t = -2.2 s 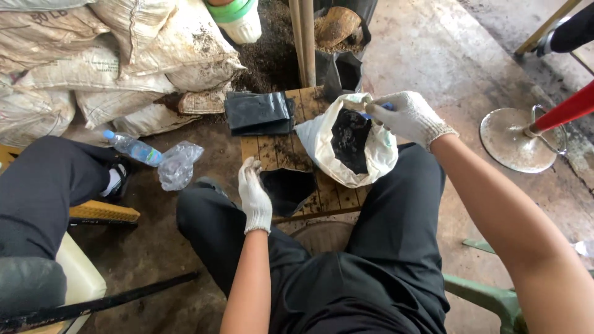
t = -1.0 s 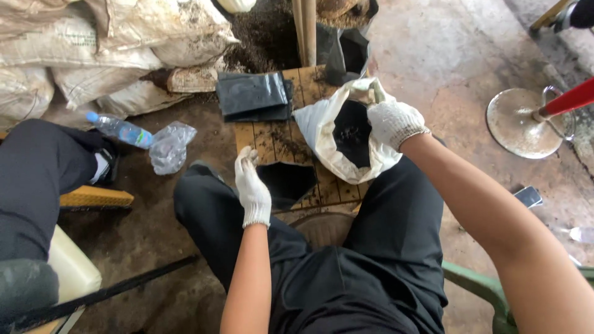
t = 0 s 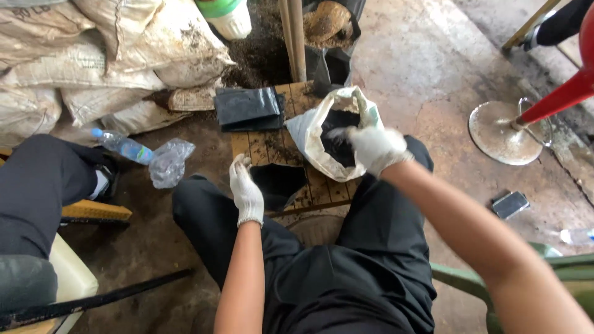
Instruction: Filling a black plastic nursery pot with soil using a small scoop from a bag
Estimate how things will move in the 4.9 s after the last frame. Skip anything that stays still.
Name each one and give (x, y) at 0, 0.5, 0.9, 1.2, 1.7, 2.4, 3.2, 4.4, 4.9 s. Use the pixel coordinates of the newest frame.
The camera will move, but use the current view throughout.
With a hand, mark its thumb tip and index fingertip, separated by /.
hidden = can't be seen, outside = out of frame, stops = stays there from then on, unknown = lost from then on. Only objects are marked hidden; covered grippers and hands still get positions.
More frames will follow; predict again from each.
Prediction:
small scoop with blue handle: (343, 135) (346, 135) (344, 140) (348, 128) (345, 126) (343, 133) (347, 131) (334, 127) (345, 146)
left hand: (234, 164)/(237, 156) (231, 165)/(233, 157) (231, 166)/(232, 157) (227, 166)/(230, 158) (219, 172)/(222, 162) (220, 173)/(223, 163) (234, 168)/(237, 158) stops
right hand: (350, 141)/(353, 138) (359, 139)/(363, 140) (353, 141)/(360, 144) (363, 128)/(370, 133) (350, 140)/(354, 146) (354, 135)/(359, 141) (358, 132)/(362, 136) (335, 119)/(347, 124) (354, 171)/(352, 152)

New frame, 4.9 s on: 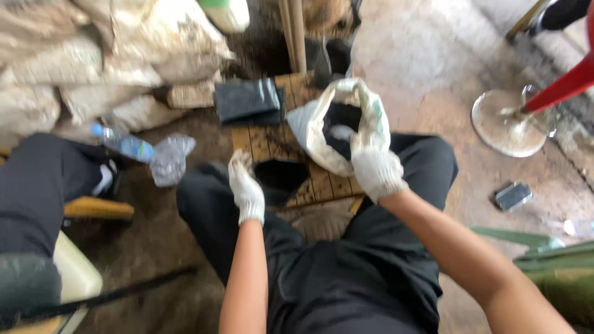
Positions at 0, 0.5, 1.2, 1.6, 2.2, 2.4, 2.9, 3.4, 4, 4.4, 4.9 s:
small scoop with blue handle: (349, 135) (350, 130) (353, 139) (348, 145) (354, 139) (354, 149) (354, 146) (363, 120) (352, 111) (353, 116) (352, 123)
right hand: (358, 161)/(356, 142) (364, 143)/(365, 145) (370, 149)/(369, 138) (353, 148)/(354, 144) (365, 149)/(368, 149) (352, 163)/(359, 165) (356, 138)/(365, 154) (370, 109)/(377, 121) (362, 124)/(363, 130) (367, 128)/(371, 121) (363, 128)/(363, 133)

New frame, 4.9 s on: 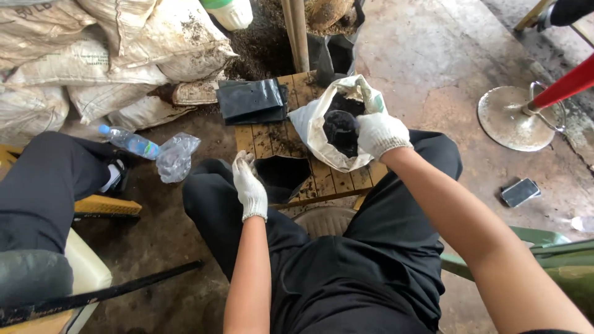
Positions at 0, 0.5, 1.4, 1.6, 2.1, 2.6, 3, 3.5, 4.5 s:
small scoop with blue handle: (351, 124) (347, 124) (351, 123) (350, 124) (353, 128) (343, 115) (346, 113) (350, 123) (370, 125)
left hand: (236, 159)/(239, 153) (236, 166)/(238, 157) (241, 164)/(241, 154) (241, 161)/(242, 154) (239, 170)/(238, 161) (235, 161)/(237, 154) (233, 156)/(235, 148) (232, 163)/(234, 154) (280, 153)/(275, 155)
right hand: (361, 129)/(362, 134) (355, 127)/(356, 130) (354, 130)/(361, 125) (362, 145)/(357, 125) (362, 114)/(364, 108) (349, 124)/(350, 113) (359, 140)/(355, 120) (360, 140)/(353, 119) (387, 123)/(373, 128)

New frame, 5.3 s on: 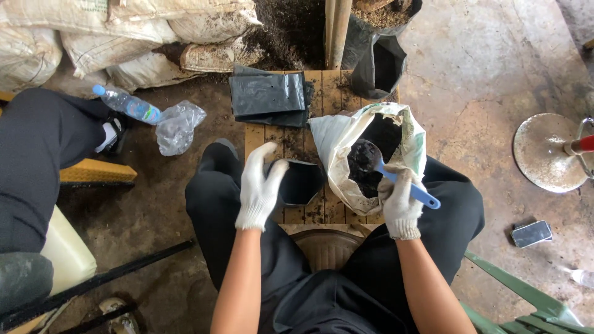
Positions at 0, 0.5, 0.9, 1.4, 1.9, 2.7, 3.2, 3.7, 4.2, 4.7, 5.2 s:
small scoop with blue handle: (384, 170) (399, 167) (406, 166) (321, 192) (315, 190) (311, 194) (315, 191) (311, 180) (317, 183) (403, 196) (397, 181)
left hand: (284, 160)/(276, 146) (253, 172)/(251, 155) (255, 171)/(250, 155) (250, 165)/(246, 155) (247, 167)/(246, 153) (248, 162)/(249, 149) (247, 164)/(249, 149) (247, 163)/(250, 151) (252, 166)/(253, 153) (239, 168)/(244, 155) (244, 171)/(247, 153)
right hand: (407, 169)/(385, 170) (435, 171)/(407, 169) (447, 174)/(417, 168) (337, 197)/(321, 197) (327, 191)/(316, 194) (319, 188)/(311, 191) (324, 184)/(317, 186) (321, 179)/(313, 182) (325, 184)/(321, 191) (442, 194)/(415, 195) (406, 167)/(391, 182)

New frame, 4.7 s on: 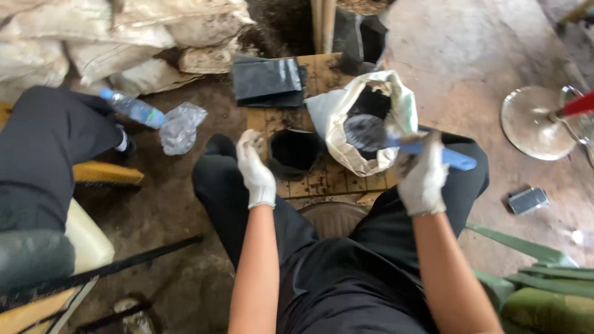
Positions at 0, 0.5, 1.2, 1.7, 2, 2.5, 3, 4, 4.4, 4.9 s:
small scoop with blue handle: (397, 142) (391, 134) (405, 127) (324, 146) (331, 136) (316, 146) (315, 143) (388, 120) (404, 118) (389, 113)
left hand: (246, 141)/(250, 130) (251, 143)/(253, 128) (251, 144)/(258, 129) (247, 145)/(258, 124) (244, 147)/(257, 125) (252, 142)/(254, 125) (253, 136)/(254, 128) (265, 156)/(259, 149) (264, 188)/(257, 146) (252, 148)/(246, 128)
right hand: (431, 133)/(408, 140) (397, 119)/(386, 137) (427, 113)/(399, 127) (319, 152)/(312, 147) (333, 134)/(323, 140) (313, 139)/(309, 151) (307, 138)/(309, 158) (392, 107)/(383, 121) (407, 103)/(393, 119) (393, 100)/(380, 114)

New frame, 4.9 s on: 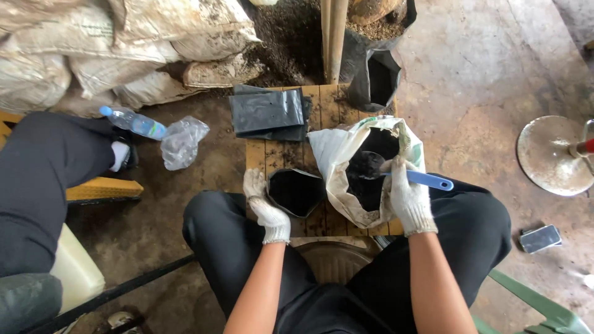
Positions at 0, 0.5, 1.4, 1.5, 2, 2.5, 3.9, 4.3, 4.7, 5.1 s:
small scoop with blue handle: (394, 172) (409, 180) (319, 193) (314, 197) (319, 193) (316, 186) (337, 194) (421, 159) (392, 163) (410, 172)
left hand: (244, 197)/(240, 171) (233, 176)/(245, 153) (242, 175)/(256, 157) (244, 173)/(259, 156) (252, 166)/(270, 152) (255, 163)/(275, 150) (269, 158)/(285, 145) (284, 159)/(293, 144) (266, 167)/(278, 148) (277, 172)/(277, 152)
right hand: (399, 159)/(383, 171) (426, 163)/(404, 180) (319, 185)/(312, 197) (312, 192)/(305, 202) (319, 182)/(313, 195) (343, 177)/(323, 186) (370, 175)/(351, 183) (427, 153)/(412, 161) (391, 173)/(381, 175) (411, 177)/(401, 180)

